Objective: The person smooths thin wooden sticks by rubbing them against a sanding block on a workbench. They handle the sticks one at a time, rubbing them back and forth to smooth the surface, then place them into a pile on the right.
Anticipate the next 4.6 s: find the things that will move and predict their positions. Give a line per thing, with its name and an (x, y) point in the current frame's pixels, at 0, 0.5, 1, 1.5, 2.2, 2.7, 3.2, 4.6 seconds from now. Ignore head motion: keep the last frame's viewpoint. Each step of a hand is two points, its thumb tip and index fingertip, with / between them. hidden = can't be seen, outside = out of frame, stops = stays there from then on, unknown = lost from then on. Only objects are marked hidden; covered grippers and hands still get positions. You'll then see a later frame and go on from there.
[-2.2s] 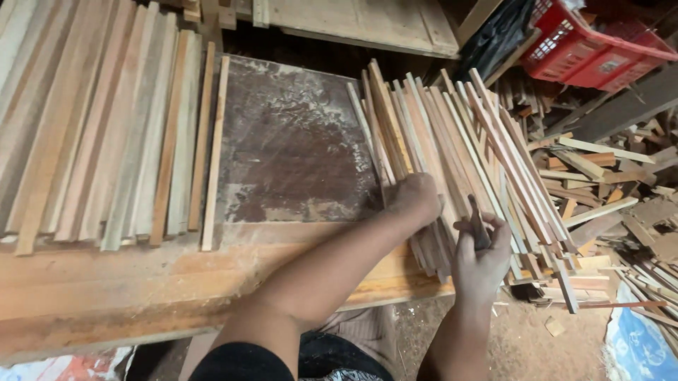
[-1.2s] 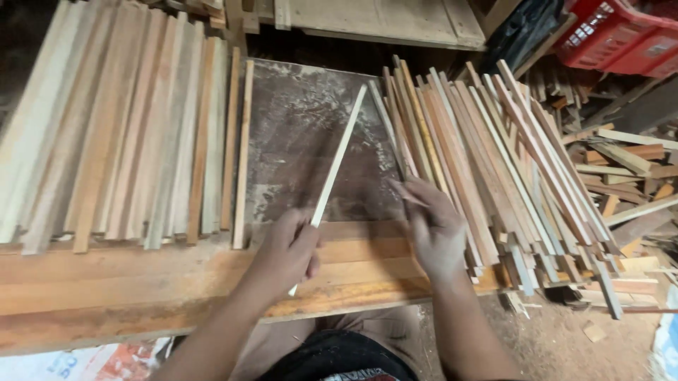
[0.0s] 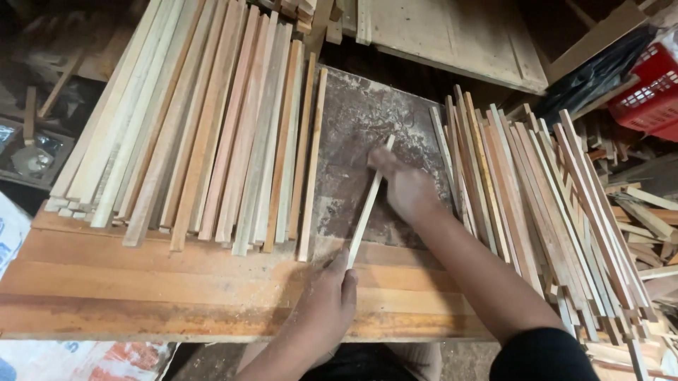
pale cream wooden stick: (361, 225) (355, 223) (352, 229) (352, 233) (348, 239) (350, 242) (343, 248) (438, 135)
folded brown sandpaper: (377, 159) (379, 145) (373, 145) (385, 143) (346, 225) (351, 221) (351, 214) (409, 273)
left hand: (354, 277)/(345, 252) (339, 267)/(351, 280) (348, 274)/(349, 256) (337, 267)/(353, 268) (332, 263)/(335, 267) (336, 266)/(352, 268) (330, 262)/(356, 267) (392, 267)/(391, 247)
right hand: (371, 163)/(369, 160) (393, 161)/(371, 154) (398, 167)/(366, 145) (408, 163)/(380, 145) (356, 206)/(338, 219) (372, 208)/(347, 213) (361, 203)/(346, 223) (408, 269)/(400, 280)

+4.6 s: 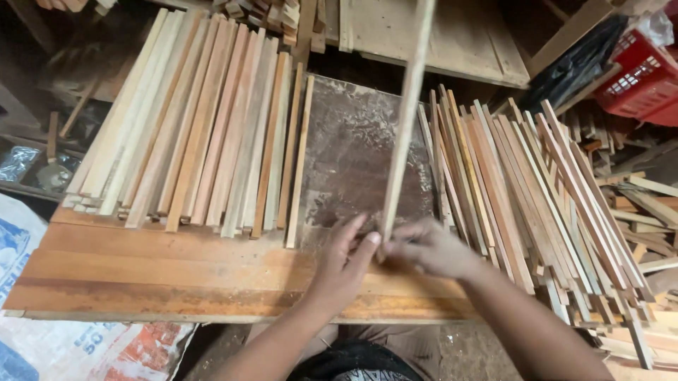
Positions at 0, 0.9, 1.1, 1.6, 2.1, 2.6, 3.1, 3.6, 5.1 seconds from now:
pale cream wooden stick: (407, 116) (345, 217) (346, 213) (338, 213) (342, 213) (344, 219) (346, 219) (354, 221) (346, 221)
folded brown sandpaper: (390, 246) (368, 140) (346, 187) (364, 155) (360, 164) (360, 194) (358, 190) (391, 150) (392, 155)
left hand: (372, 238)/(373, 222) (327, 249)/(345, 254) (327, 250)/(344, 252) (323, 251)/(331, 237) (330, 253)/(334, 244) (320, 257)/(322, 239) (322, 256)/(319, 245) (337, 249)/(346, 251) (320, 257)/(316, 245)
right hand: (389, 241)/(383, 252) (375, 149)/(365, 140) (351, 179)/(336, 184) (368, 156)/(353, 164) (362, 161)/(360, 166) (383, 203)/(352, 191) (362, 177)/(352, 204) (408, 164)/(383, 148) (403, 174)/(376, 158)

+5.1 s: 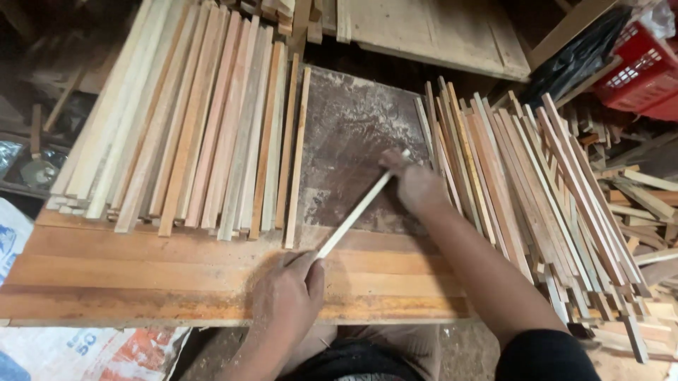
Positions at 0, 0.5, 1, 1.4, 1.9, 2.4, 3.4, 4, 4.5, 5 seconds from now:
pale cream wooden stick: (343, 229) (339, 231) (340, 231) (323, 178) (200, 124) (205, 129) stops
pinkish tan wooden stick: hidden hidden hidden hidden hidden hidden hidden (501, 206) (506, 192) (349, 245)
folded brown sandpaper: (391, 160) (386, 171) (367, 189) (409, 96) (220, 85) (360, 173) hidden hidden (449, 268) (388, 228)
left hand: (317, 267)/(313, 254) (310, 265)/(306, 256) (309, 266)/(307, 258) (276, 267)/(265, 244) (179, 184)/(176, 172) (305, 191)/(298, 166) (502, 214)/(508, 221) (507, 217)/(508, 219) (524, 203)/(501, 206) (349, 260)/(357, 259)
right hand: (403, 179)/(375, 163) (405, 190)/(371, 170) (372, 187)/(351, 205) (394, 106)/(406, 80) (186, 97)/(208, 66) (354, 188)/(352, 153) (446, 279)/(455, 275) (448, 276)/(457, 273) (453, 275)/(453, 260) (419, 242)/(388, 217)

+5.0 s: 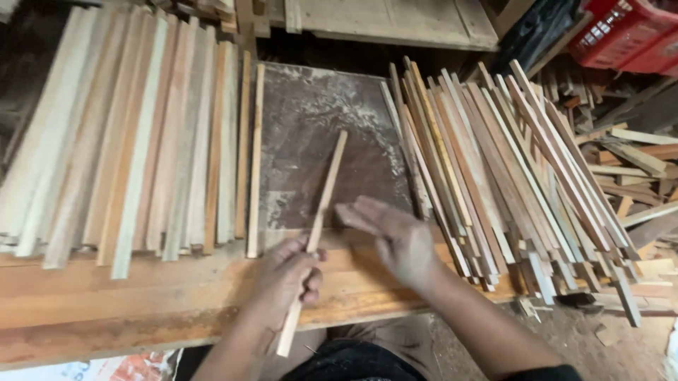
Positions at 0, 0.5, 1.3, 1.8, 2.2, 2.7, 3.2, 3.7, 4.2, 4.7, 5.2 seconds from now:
pinkish tan wooden stick: (315, 238) (310, 229) (312, 227) (298, 224) (302, 224) (307, 230) (303, 230) (305, 230) (311, 233) (294, 229) (310, 228)
folded brown sandpaper: (350, 216) (315, 154) (314, 151) (304, 149) (287, 207) (283, 213) (293, 196) (301, 190) (331, 165) (312, 170) (326, 159)
left hand: (316, 253)/(325, 251) (311, 257)/(322, 260) (308, 254)/(319, 241) (299, 252)/(298, 234) (301, 256)/(303, 236) (308, 259)/(308, 241) (302, 261)/(303, 235) (299, 262)/(304, 265) (305, 265)/(305, 264) (294, 255)/(288, 276) (306, 261)/(309, 266)
right hand: (384, 227)/(348, 205) (337, 173)/(312, 167) (327, 163)/(314, 168) (302, 154)/(296, 161) (304, 190)/(294, 203) (311, 203)/(278, 198) (320, 201)/(321, 221) (316, 205)/(314, 217) (338, 175)/(317, 184) (336, 202)/(303, 175) (327, 171)/(309, 174)

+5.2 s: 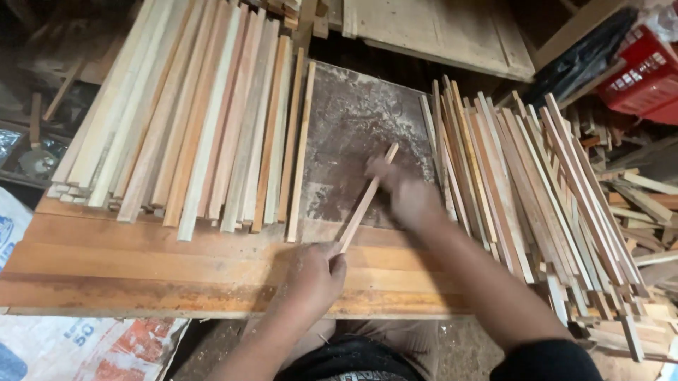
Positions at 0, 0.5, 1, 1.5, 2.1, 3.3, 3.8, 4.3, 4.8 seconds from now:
pinkish tan wooden stick: (350, 231) (355, 233) (352, 242) (371, 187) (334, 234) (337, 234) (336, 231) (336, 235) (342, 231)
folded brown sandpaper: (378, 167) (379, 169) (373, 184) (391, 176) (373, 212) (355, 161) (361, 149) (370, 145) (374, 143)
left hand: (343, 262)/(344, 267) (347, 264)/(341, 260) (350, 262)/(345, 264) (383, 234)/(377, 229) (334, 238)/(352, 244) (335, 253)/(346, 253) (331, 250)/(337, 253) (329, 253)/(344, 247) (335, 258)/(336, 253)
right hand: (381, 178)/(357, 179) (381, 178)/(361, 180) (392, 219)/(361, 185) (362, 203)/(376, 192) (375, 198)/(363, 203) (391, 197)/(347, 170) (366, 157)/(353, 147) (398, 169)/(377, 162) (393, 164)/(365, 142)

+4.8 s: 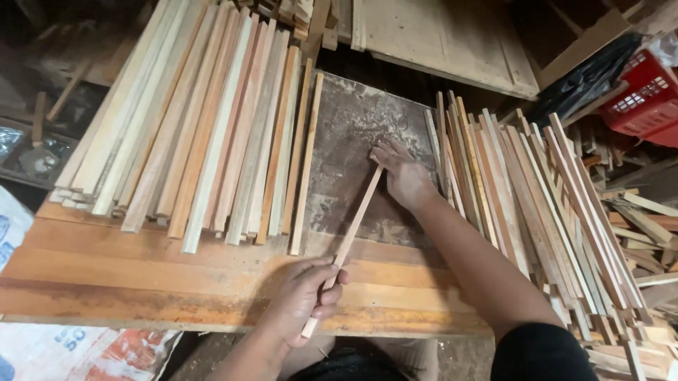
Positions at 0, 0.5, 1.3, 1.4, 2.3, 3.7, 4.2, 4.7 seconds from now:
pinkish tan wooden stick: (347, 241) (349, 239) (354, 240) (354, 242) (344, 250) (338, 249) (345, 258) (338, 252)
folded brown sandpaper: (381, 151) (384, 151) (350, 232) (362, 216) (351, 218) (378, 164) (400, 166) (394, 163)
left hand: (340, 269)/(341, 263) (337, 267)/(347, 258) (347, 278)/(344, 265) (343, 273)/(348, 290) (332, 287)/(334, 272) (328, 291)/(328, 261) (333, 290)/(332, 278) (320, 288)/(317, 271)
right hand: (400, 173)/(372, 151) (396, 171)/(372, 155) (370, 227)/(353, 229) (377, 232)/(383, 254) (357, 216)/(351, 203) (380, 178)/(366, 171) (421, 186)/(388, 163) (416, 174)/(389, 163)

